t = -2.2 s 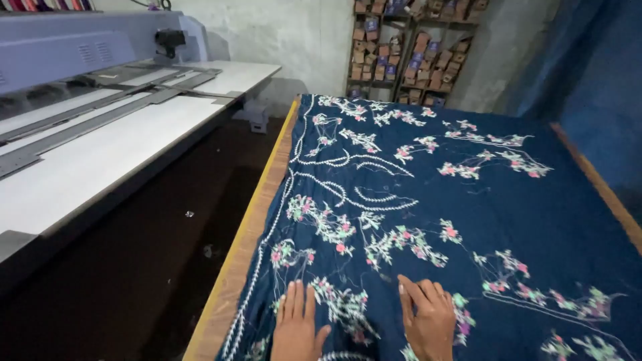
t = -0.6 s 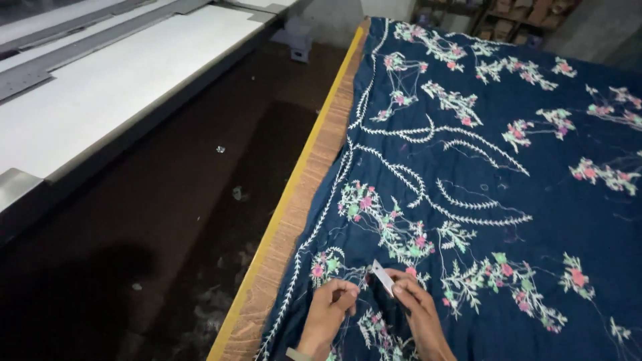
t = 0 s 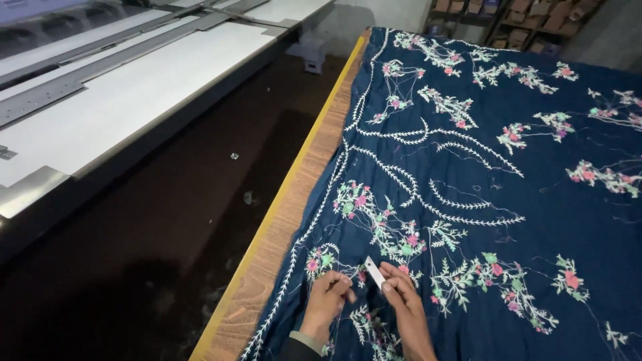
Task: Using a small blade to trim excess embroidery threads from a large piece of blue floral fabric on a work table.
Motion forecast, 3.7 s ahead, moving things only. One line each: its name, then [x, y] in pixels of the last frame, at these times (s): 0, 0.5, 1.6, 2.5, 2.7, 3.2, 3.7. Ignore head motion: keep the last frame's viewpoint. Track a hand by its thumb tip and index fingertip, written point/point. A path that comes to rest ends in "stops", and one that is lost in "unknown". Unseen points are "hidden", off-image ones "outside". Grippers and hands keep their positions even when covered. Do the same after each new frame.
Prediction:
small flat metal blade: [376, 274] [361, 264] [351, 262] [357, 282] [342, 317] [367, 319] [343, 325]
left hand: [348, 278]/[349, 286] [350, 281]/[348, 289] [346, 273]/[344, 281] [322, 275]/[324, 286] [313, 286]/[319, 295] [332, 329]/[330, 329] [327, 321]/[327, 332]
right hand: [385, 279]/[378, 266] [367, 270]/[361, 282] [350, 271]/[349, 279] [362, 293]/[358, 304] [347, 325]/[344, 333] [369, 323]/[363, 329] [346, 325]/[355, 342]

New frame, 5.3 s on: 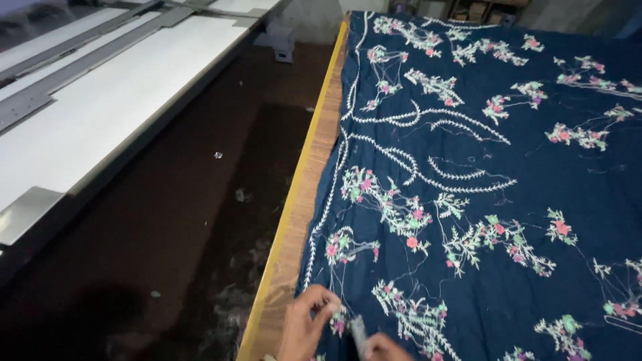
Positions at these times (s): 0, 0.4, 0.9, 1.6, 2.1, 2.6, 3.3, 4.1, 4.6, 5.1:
small flat metal blade: [359, 336] [335, 323] [332, 333] [382, 282] [344, 242] [329, 250] [335, 273] [355, 292] [367, 303] [363, 300]
left hand: [334, 297]/[335, 305] [330, 293]/[331, 300] [312, 287]/[314, 290] [329, 277]/[322, 276] [324, 268]/[328, 269] [329, 263]/[330, 274] [321, 265]/[328, 274] [330, 261]/[332, 271] [339, 298]/[326, 296] [339, 291]/[332, 294]
right hand: [372, 342]/[373, 347] [347, 330]/[343, 331] [349, 338]/[343, 342] [385, 281]/[381, 292] [347, 245]/[351, 257] [335, 251]/[341, 261] [336, 271]/[344, 278] unknown

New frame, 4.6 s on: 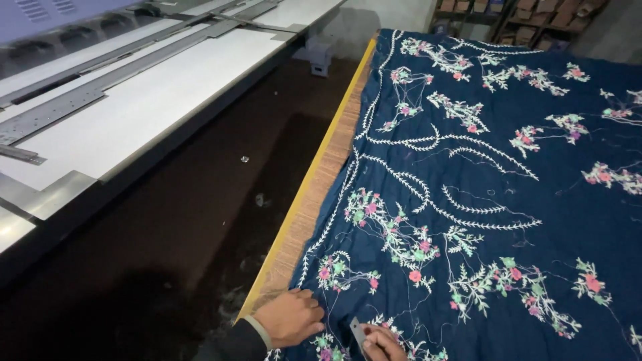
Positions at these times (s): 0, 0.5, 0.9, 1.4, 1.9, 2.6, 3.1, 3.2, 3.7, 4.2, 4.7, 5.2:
small flat metal blade: [359, 335] [356, 331] [352, 338] [350, 338] [331, 336] [332, 301] [348, 286] [383, 280] [376, 262] [371, 257] [376, 279] [370, 285]
tangle of trimmed white threads: hidden hidden hidden hidden [326, 283] [304, 289] [260, 277] [227, 269] [214, 285] hidden hidden hidden
left hand: [326, 327]/[315, 322] [327, 318]/[320, 320] [321, 324]/[319, 323] [339, 309]/[335, 319] [324, 279]/[327, 286] [305, 269]/[306, 271] [263, 264]/[262, 256] [227, 263]/[228, 256] [326, 281]/[326, 273] [355, 282]/[357, 281] [354, 273]/[353, 277] [354, 270]/[356, 275]
right hand: [365, 340]/[367, 350] [361, 335]/[359, 343] [360, 345]/[357, 349] [356, 346]/[355, 348] [338, 347]/[338, 348] [336, 294]/[336, 299] [351, 289]/[347, 290] [383, 284]/[377, 286] [378, 256]/[376, 270] [373, 250]/[377, 263] [377, 272]/[376, 281] [369, 274]/[375, 284]

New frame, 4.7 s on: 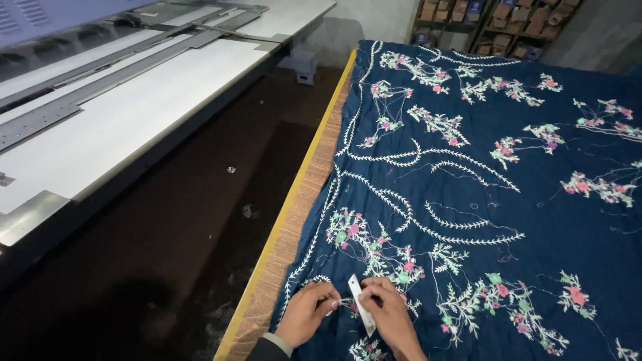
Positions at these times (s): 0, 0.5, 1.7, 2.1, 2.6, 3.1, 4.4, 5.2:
small flat metal blade: [361, 303] [356, 310] [326, 295] [323, 308] [327, 315] [313, 316] [445, 342] [431, 320]
left hand: [337, 299]/[337, 303] [337, 297]/[340, 301] [307, 282]/[311, 289] [305, 283]/[309, 288] [291, 282]/[292, 286] [301, 287]/[305, 292] [393, 336]/[393, 337] [390, 336]/[396, 336]
right hand: [362, 295]/[361, 306] [354, 298]/[361, 308] [326, 286]/[333, 300] [321, 295]/[330, 305] [324, 305]/[328, 312] [314, 305]/[313, 311] [449, 333]/[439, 333] [432, 309]/[443, 326]

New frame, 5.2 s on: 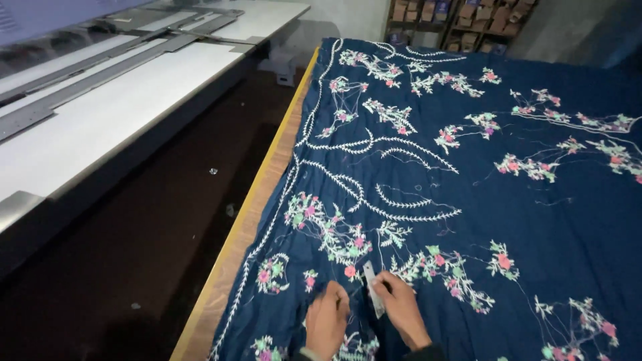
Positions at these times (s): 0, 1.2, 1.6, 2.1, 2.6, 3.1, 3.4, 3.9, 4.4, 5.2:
small flat metal blade: [373, 288] [378, 315] [399, 322] [431, 323] [428, 283] [433, 278] [423, 274] [423, 285] [399, 290] [410, 301]
left hand: [337, 305]/[342, 304] [317, 304]/[326, 305] [356, 338]/[358, 342] [385, 324]/[382, 308] [400, 293]/[401, 282] [409, 278]/[402, 274] [406, 273]/[407, 281] [405, 258]/[408, 272] [386, 259]/[391, 265] [375, 254]/[386, 251]
right hand: [374, 279]/[383, 293] [379, 309]/[374, 318] [398, 311]/[396, 323] [437, 315]/[424, 324] [431, 275]/[423, 288] [433, 270]/[427, 280] [425, 267]/[428, 280] [423, 278]/[427, 286] [400, 282]/[404, 297] [414, 294]/[405, 299]

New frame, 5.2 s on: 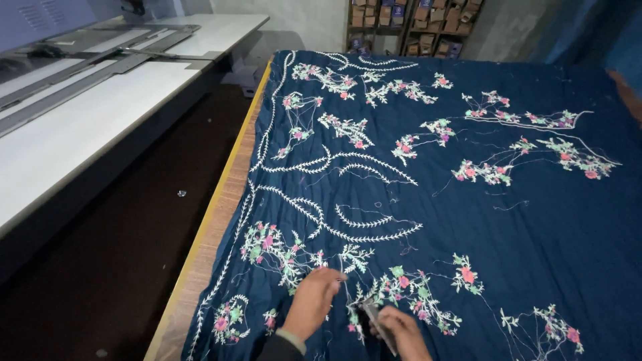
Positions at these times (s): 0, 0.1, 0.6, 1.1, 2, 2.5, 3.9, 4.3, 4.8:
small flat metal blade: [379, 325] [387, 315] [367, 309] [364, 314] [356, 265] [354, 263] [332, 275] [338, 270] [325, 276]
left hand: [336, 283]/[347, 277] [334, 287]/[350, 278] [340, 285]/[341, 289] [336, 260]/[339, 266] [321, 237]/[325, 243] [325, 251]/[323, 257] [299, 239]/[302, 242] [292, 267]/[305, 255] [297, 268]/[296, 271]
right hand: [382, 317]/[374, 324] [388, 303]/[380, 311] [369, 299]/[373, 309] [363, 300]/[360, 308] [361, 260]/[354, 268] [359, 254]/[362, 269] [334, 267]/[334, 276] [340, 263]/[337, 271] [330, 269]/[338, 276]

